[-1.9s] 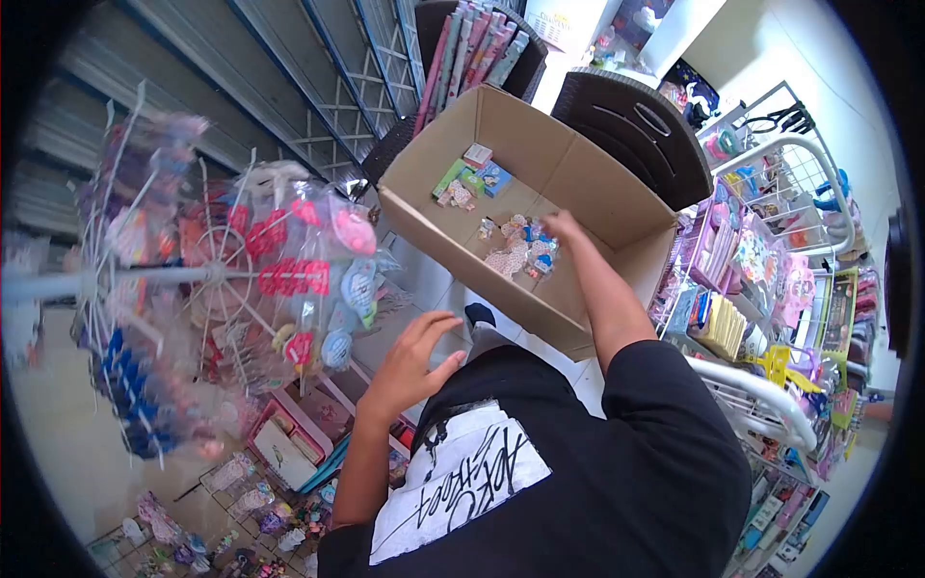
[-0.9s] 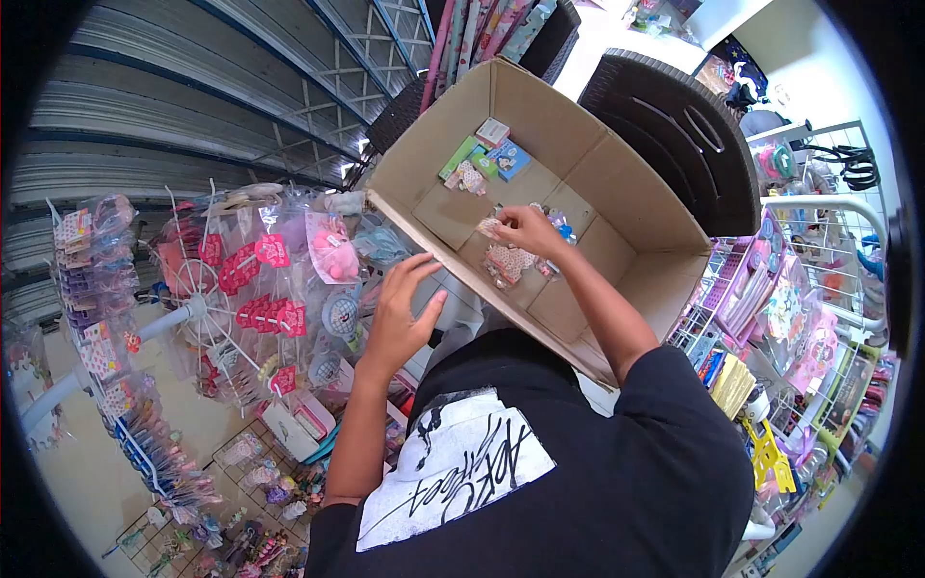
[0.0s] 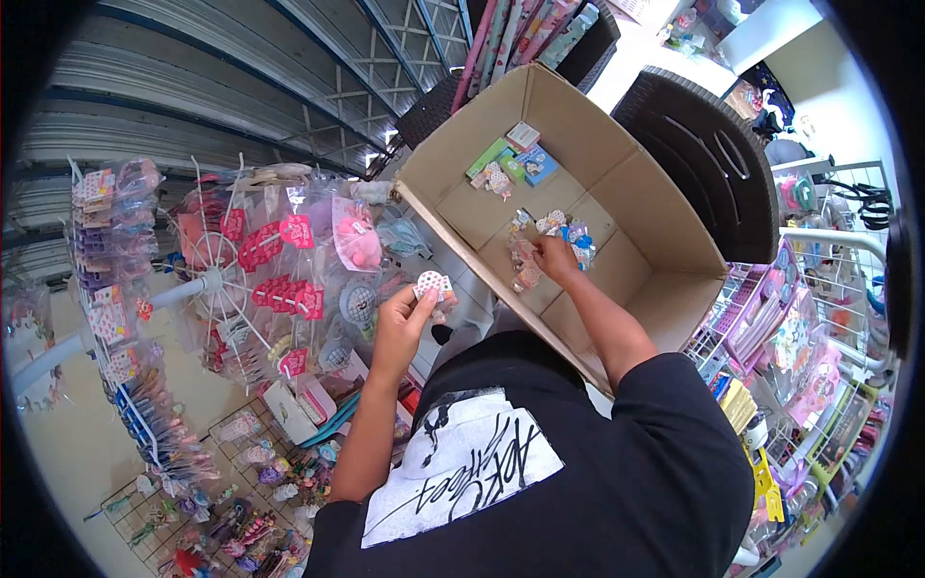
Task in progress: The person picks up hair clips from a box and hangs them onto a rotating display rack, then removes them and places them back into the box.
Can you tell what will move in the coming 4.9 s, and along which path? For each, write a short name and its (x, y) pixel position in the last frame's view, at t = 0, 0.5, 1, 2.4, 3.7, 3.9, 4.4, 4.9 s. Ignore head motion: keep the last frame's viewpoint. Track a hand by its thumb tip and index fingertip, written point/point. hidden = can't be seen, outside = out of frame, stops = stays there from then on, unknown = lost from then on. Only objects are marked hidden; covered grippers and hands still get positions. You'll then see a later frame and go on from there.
white rotating display rack: (144, 306) (144, 306) (144, 306) (139, 301) (142, 292) (154, 270) stops
polka-dot hair clip packet: (435, 292) (423, 313) (270, 482) (200, 488) (197, 487) (200, 481) (201, 484) (146, 406)
polka-dot hair clip packet: (526, 253) (544, 231) (357, 174) (133, 347) (121, 351) stops
left hand: (433, 291)/(446, 290) (420, 316)/(432, 310) (280, 459)/(253, 463) (201, 489)/(189, 478) (162, 508)/(152, 500) (168, 473)/(158, 476) (170, 475)/(160, 482) (172, 475)/(162, 483)
right hand: (535, 255)/(536, 246) (549, 226)/(552, 224) (355, 168)/(346, 148) (142, 352)/(107, 351) (204, 482)/(202, 477) (198, 470)/(202, 466) (195, 471)/(205, 470) (150, 401)/(153, 392)

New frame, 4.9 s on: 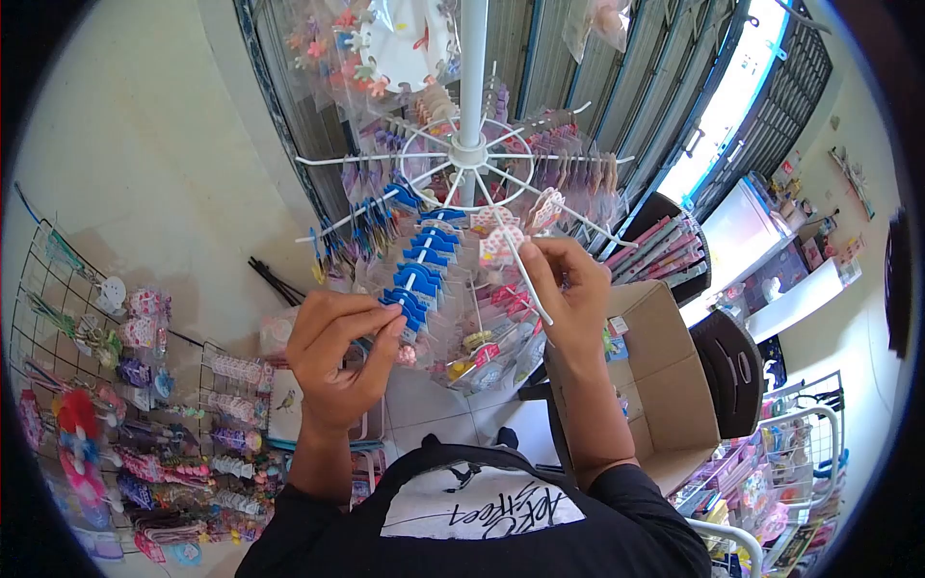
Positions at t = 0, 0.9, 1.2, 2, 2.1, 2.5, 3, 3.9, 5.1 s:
white rotating display rack: (468, 194) (423, 196) (423, 196) (423, 196) (423, 196) (423, 196) (423, 196) (464, 191) (480, 196)
polka-dot hair clip packet: (504, 249) (490, 229) stops
polka-dot hair clip packet: hidden hidden (594, 393) (635, 354) (627, 352) (591, 350) (601, 364) (558, 360) (530, 361)
polka-dot hair clip packet: hidden hidden hidden hidden hidden (577, 420) (610, 398) (636, 262) (599, 267)
left hand: (395, 321)/(390, 311) (593, 394)/(604, 371) (587, 394)/(609, 367) (623, 365)/(618, 352) (620, 365)/(617, 360) (590, 360)/(588, 361) (604, 375)/(607, 367) (549, 367)/(551, 354) (523, 371)/(520, 356)
right hand: (529, 251)/(529, 251) (628, 339)/(625, 341) (591, 396)/(596, 390) (632, 358)/(627, 352) (634, 354)/(626, 352) (573, 426)/(577, 436) (610, 406)/(613, 406) (642, 258)/(636, 225) (603, 268)/(604, 238)

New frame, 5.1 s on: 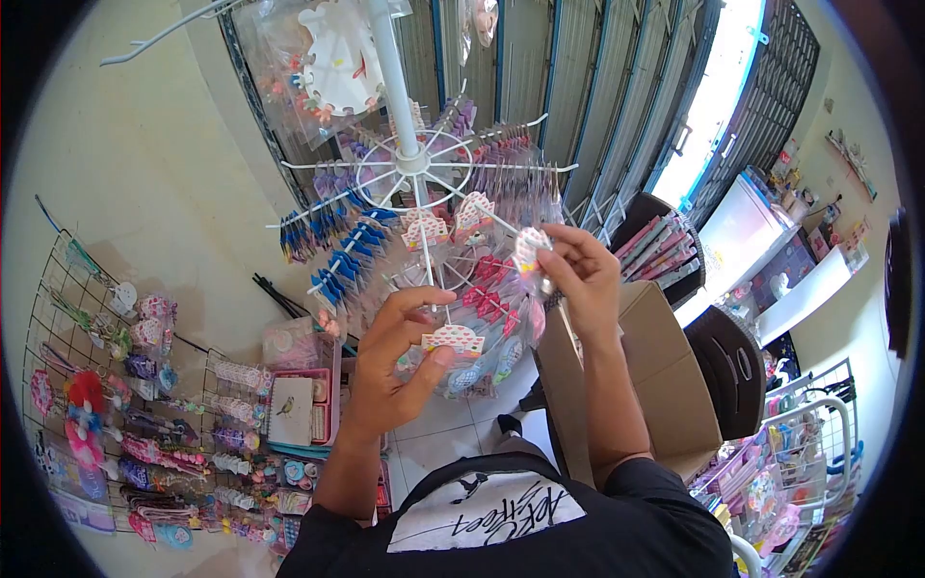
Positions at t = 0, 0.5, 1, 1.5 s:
polka-dot hair clip packet: (454, 342) (440, 367) (442, 323) (441, 317)
polka-dot hair clip packet: (532, 256) (477, 217) stops
left hand: (447, 352)/(444, 338) (430, 374)/(425, 365) (322, 324)/(313, 313) (312, 292)/(310, 284)
right hand: (542, 258)/(543, 230) (527, 288)/(536, 266) (456, 323)/(466, 327) (455, 315)/(468, 332)

